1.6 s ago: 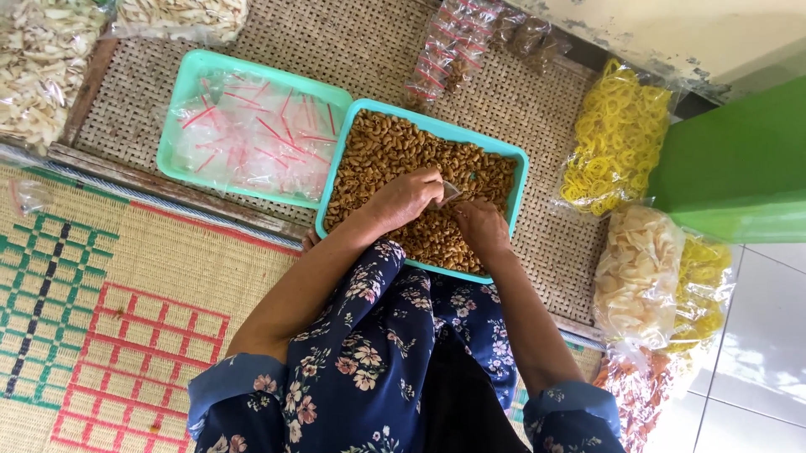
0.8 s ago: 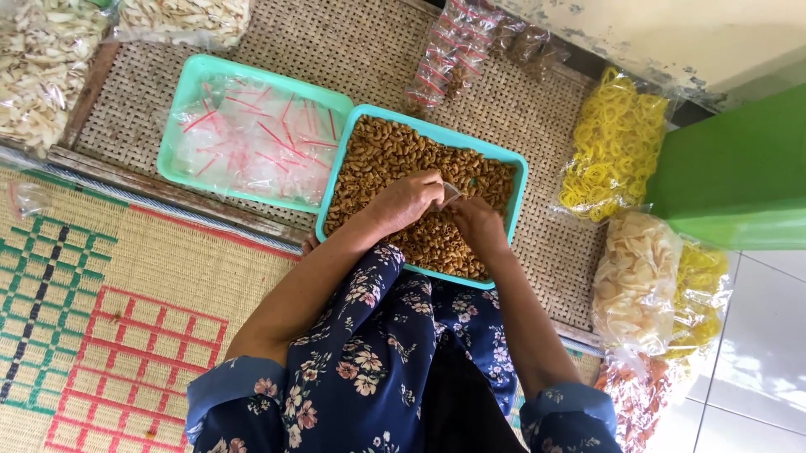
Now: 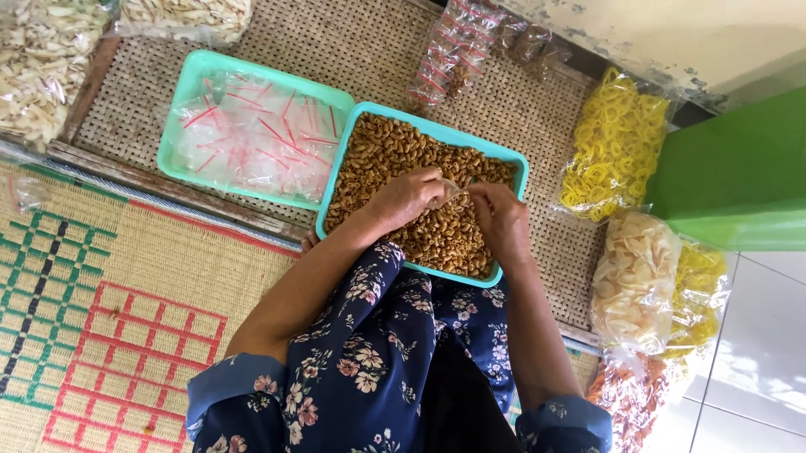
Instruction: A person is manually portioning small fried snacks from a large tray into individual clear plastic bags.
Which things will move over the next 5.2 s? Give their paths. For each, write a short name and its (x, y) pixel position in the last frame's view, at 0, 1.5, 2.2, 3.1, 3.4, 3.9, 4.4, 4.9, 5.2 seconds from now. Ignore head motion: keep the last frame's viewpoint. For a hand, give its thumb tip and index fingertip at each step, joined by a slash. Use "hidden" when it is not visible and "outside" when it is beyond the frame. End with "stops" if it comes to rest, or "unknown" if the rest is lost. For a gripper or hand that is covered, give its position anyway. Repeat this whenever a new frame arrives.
right hand: (470, 197)/(469, 188) (456, 214)/(455, 203) (471, 184)/(466, 175) (466, 186)/(464, 175) (479, 216)/(480, 203) (458, 230)/(454, 218) (472, 184)/(466, 171) (449, 225)/(446, 214) (455, 231)/(451, 222)

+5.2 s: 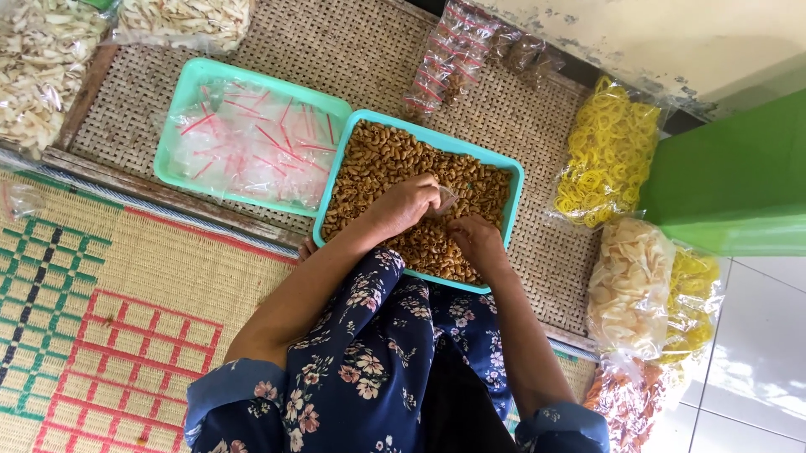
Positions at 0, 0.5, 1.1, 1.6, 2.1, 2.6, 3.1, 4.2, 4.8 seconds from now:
right hand: (454, 236)/(450, 228) (464, 198)/(460, 188) (450, 238)/(446, 230) (466, 194)/(461, 184) (460, 218)/(459, 205) (462, 216)/(459, 207) (478, 190)/(474, 181) (467, 197)/(464, 187) (451, 245)/(450, 232)

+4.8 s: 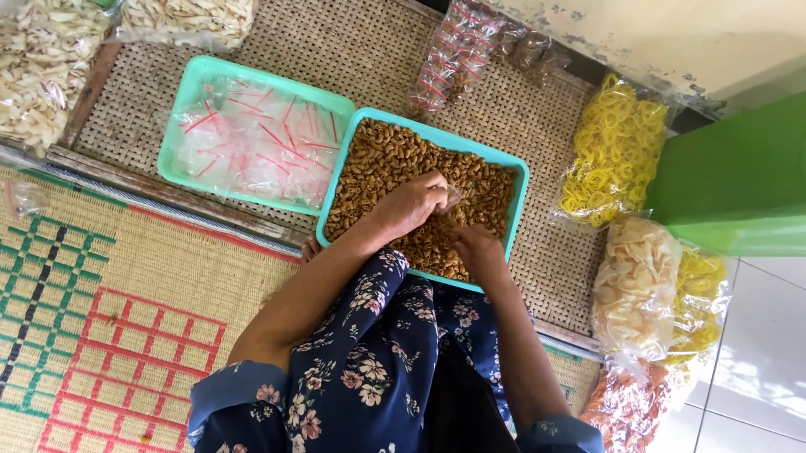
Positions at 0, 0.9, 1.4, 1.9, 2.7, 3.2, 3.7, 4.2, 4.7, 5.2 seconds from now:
right hand: (454, 245)/(453, 231) (468, 200)/(467, 191) (470, 198)/(470, 184) (459, 230)/(454, 214) (471, 190)/(469, 171) (457, 179)/(456, 165) (462, 213)/(461, 204) (479, 190)/(475, 178) (458, 225)/(453, 214) (469, 192)/(461, 180)

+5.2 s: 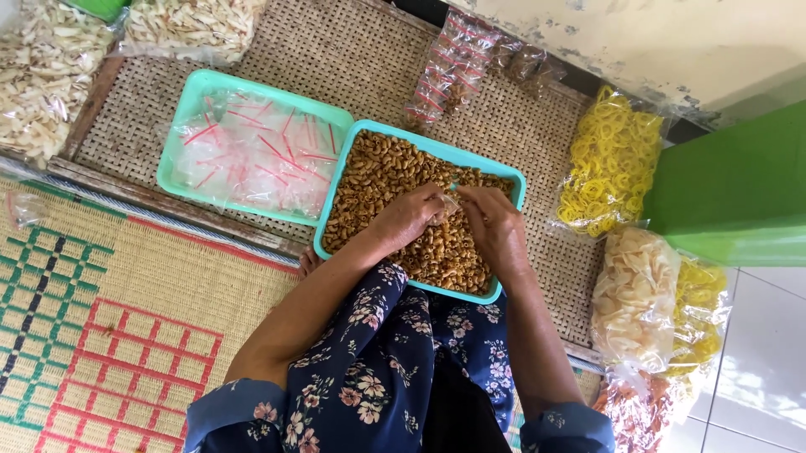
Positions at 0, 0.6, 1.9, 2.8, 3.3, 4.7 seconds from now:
right hand: (468, 202)/(460, 190) (446, 243)/(441, 234) (450, 251)/(446, 239) (486, 187)/(482, 171) (461, 214)/(457, 208) (462, 195)/(461, 186)

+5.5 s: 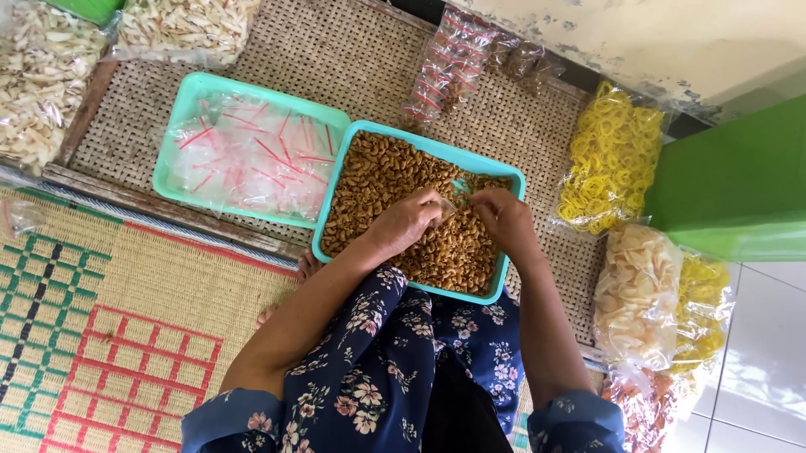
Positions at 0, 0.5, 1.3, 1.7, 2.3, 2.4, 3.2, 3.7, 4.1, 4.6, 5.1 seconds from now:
right hand: (479, 210)/(472, 201) (455, 234)/(451, 224) (456, 227)/(455, 213) (454, 246)/(450, 238) (479, 218)/(475, 202) (486, 231)/(486, 213) (458, 249)/(453, 236) (466, 188)/(460, 177) (445, 179)/(441, 169) (461, 209)/(456, 197) (478, 238)/(480, 227)

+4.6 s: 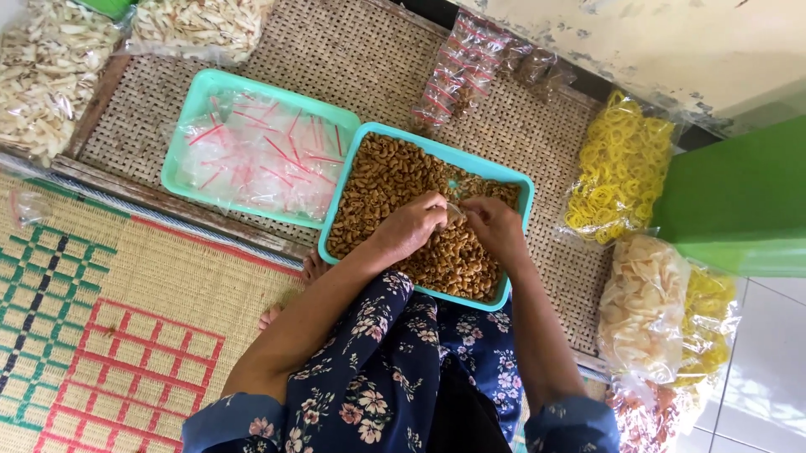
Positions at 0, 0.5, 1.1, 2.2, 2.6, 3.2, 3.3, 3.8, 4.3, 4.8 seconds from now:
right hand: (470, 216)/(466, 204) (487, 246)/(489, 236) (453, 261)/(450, 252) (479, 219)/(475, 210) (472, 216)/(470, 202) (460, 247)/(458, 236) (459, 250)/(455, 241) (467, 218)/(466, 206) (449, 258)/(451, 246) (471, 230)/(467, 223)

